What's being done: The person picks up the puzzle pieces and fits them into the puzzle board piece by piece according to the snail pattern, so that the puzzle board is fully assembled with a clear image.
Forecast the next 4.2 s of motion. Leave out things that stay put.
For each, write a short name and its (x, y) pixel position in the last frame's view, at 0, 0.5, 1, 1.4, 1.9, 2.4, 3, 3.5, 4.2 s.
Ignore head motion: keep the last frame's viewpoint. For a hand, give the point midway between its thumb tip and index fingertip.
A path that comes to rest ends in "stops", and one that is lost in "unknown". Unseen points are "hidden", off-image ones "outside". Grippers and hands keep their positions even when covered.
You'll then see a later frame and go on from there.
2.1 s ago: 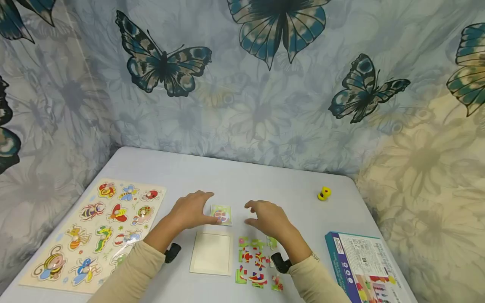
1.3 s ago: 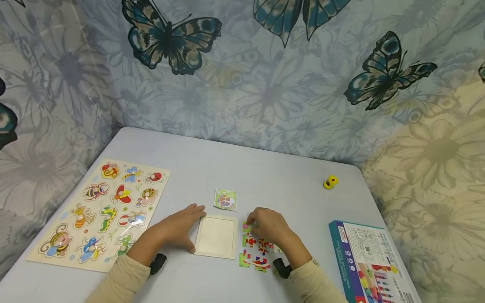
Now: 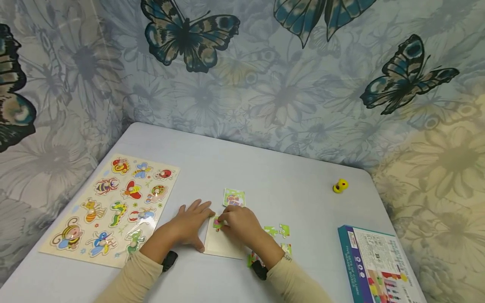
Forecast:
green edge puzzle piece: hidden hidden (271, 232) (271, 233) (254, 225) (229, 223) stops
right hand: (226, 225) (233, 224) (278, 234) (280, 236) (263, 228) (237, 227) (237, 227) (278, 230) (294, 233)

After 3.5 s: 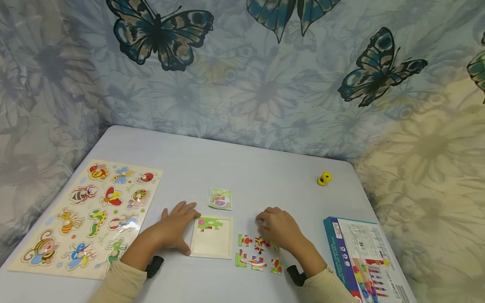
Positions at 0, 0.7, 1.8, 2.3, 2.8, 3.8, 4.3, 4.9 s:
green corner puzzle piece with white spots: (272, 226) (272, 226) (227, 226) (225, 225) stops
green and red edge puzzle piece: (244, 241) (244, 241) (244, 241) (244, 241) (244, 241) (228, 232) (203, 234) (200, 232)
right hand: (265, 226) (280, 228) (235, 228) (232, 227) (246, 233) (234, 236) (210, 237) (209, 235)

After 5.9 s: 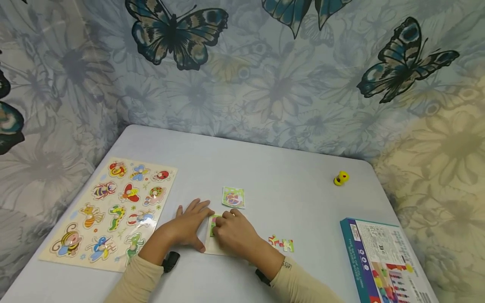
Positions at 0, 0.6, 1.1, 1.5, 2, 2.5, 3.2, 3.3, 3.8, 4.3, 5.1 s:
red snail shell center puzzle piece: (274, 241) (273, 243) (273, 244) (272, 243) (238, 235) (225, 233) stops
green puzzle piece with snail face: (287, 245) hidden hidden hidden hidden hidden hidden hidden (286, 245) (286, 245) (237, 234)
right hand: (225, 233) (238, 234) (281, 247) (281, 247) (248, 237) (235, 236) (240, 238) (249, 237) (298, 248) (297, 248) (247, 240)

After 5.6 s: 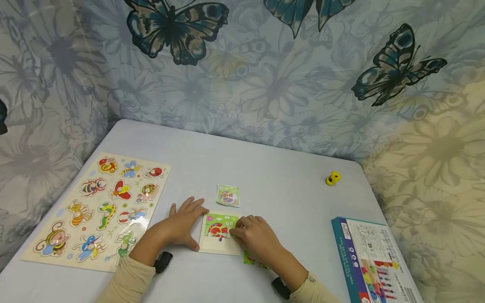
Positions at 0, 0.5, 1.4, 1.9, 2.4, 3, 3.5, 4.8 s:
green corner puzzle piece with red tab: (248, 258) (248, 258) (239, 256) (210, 242) stops
right hand: (239, 237) (247, 244) (248, 259) (220, 245) (218, 244) (221, 242) (221, 245) (272, 262)

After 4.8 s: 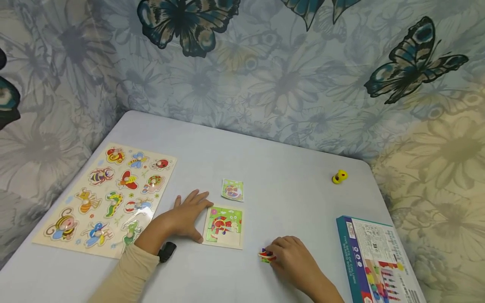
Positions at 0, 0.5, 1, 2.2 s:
red and white striped puzzle piece: (267, 255) (224, 236) stops
right hand: (274, 258) (235, 241) (231, 239) unknown

